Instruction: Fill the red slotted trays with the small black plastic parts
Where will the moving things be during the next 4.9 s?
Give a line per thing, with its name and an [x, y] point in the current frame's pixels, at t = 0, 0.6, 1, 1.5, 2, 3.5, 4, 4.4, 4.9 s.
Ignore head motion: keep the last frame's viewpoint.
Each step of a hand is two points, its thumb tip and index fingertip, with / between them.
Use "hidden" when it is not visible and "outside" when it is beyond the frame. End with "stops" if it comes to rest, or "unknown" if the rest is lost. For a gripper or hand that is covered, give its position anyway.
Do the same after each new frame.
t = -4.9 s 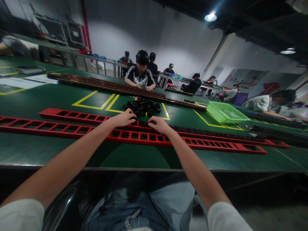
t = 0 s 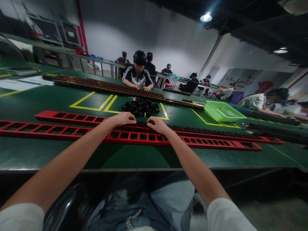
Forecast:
small black plastic part: hidden hidden hidden [129, 109] [126, 109] [129, 118] stops
left hand: [136, 122]/[135, 122] [136, 118]/[138, 113] [134, 115]/[133, 113] [125, 111]/[130, 109] [129, 110]/[128, 106] [130, 117]/[129, 121] [131, 114]/[131, 117] stops

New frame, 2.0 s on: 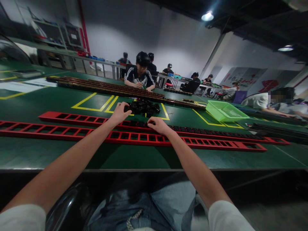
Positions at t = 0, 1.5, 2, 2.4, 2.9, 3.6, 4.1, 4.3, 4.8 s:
red slotted tray with black parts: [165, 129] [165, 129] [165, 129] [165, 129] [165, 129] [165, 129] [159, 129] [170, 128] [173, 129]
small black plastic part: [127, 109] [130, 118] [130, 118] [130, 118] [129, 119] [129, 123] hidden hidden hidden
left hand: [130, 110]/[129, 107] [130, 117]/[130, 121] [132, 114]/[131, 117] [131, 114]/[131, 117] [132, 115]/[130, 118] [129, 119]/[130, 121] [130, 114]/[126, 118] stops
right hand: [148, 125]/[147, 124] [148, 124]/[147, 125] [148, 124]/[147, 125] [148, 124]/[147, 125] [148, 125]/[147, 125] [144, 132]/[144, 124] [146, 132]/[148, 124] [151, 131]/[153, 124] [152, 130]/[154, 125]

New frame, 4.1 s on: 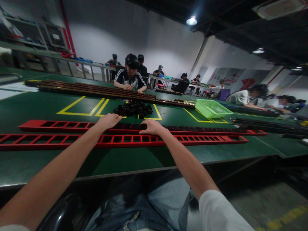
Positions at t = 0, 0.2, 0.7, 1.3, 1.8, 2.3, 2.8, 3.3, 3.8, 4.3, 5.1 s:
red slotted tray with black parts: [152, 129] [162, 128] [165, 128] stops
left hand: [122, 117]/[118, 121] [122, 118]/[117, 123] [122, 119]/[120, 122] [123, 120]/[123, 118] [121, 119]/[121, 119] [123, 120]/[120, 118] [121, 119]/[121, 117] [124, 121]/[124, 118] [123, 120]/[123, 116] [124, 121]/[122, 119] [124, 122]/[122, 115]
right hand: [139, 133]/[141, 126] [144, 132]/[145, 125] stops

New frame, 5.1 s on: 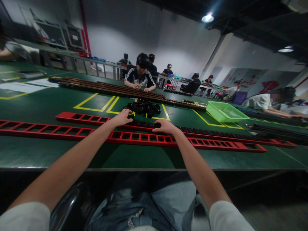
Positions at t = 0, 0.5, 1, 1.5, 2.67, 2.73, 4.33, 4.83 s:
small black plastic part: [131, 116] [131, 116] [124, 107] [129, 120] [130, 122] [130, 122] [129, 122] hidden
left hand: [132, 120]/[131, 113] [132, 120]/[132, 113] [128, 111]/[128, 103] [126, 125]/[132, 121] [130, 125]/[132, 122] [131, 124]/[132, 122] [130, 118]/[130, 115] [128, 117]/[127, 116]

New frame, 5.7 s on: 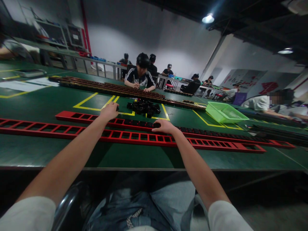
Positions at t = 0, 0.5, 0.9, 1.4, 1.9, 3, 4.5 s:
small black plastic part: [117, 108] [119, 111] [121, 113] [121, 113] [122, 114] [122, 118] [121, 121]

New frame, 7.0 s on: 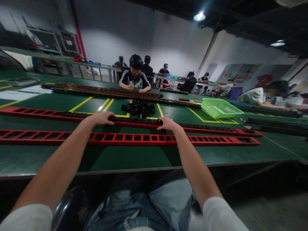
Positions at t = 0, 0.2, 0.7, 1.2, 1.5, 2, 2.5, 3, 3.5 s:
red slotted tray with black parts: [142, 123] [134, 121] [132, 122] [122, 118] stops
empty red slotted tray: [134, 139] [134, 139] [134, 139] [134, 139] [134, 139] [130, 137] [130, 124] [128, 125] [128, 124]
right hand: [158, 130]/[157, 121] [161, 129]/[161, 122] [158, 128]/[157, 120] [159, 123]/[157, 116] [154, 124]/[155, 122] [155, 145]/[155, 136] [160, 133]/[159, 125] [153, 114]/[153, 113] [149, 115]/[147, 113]

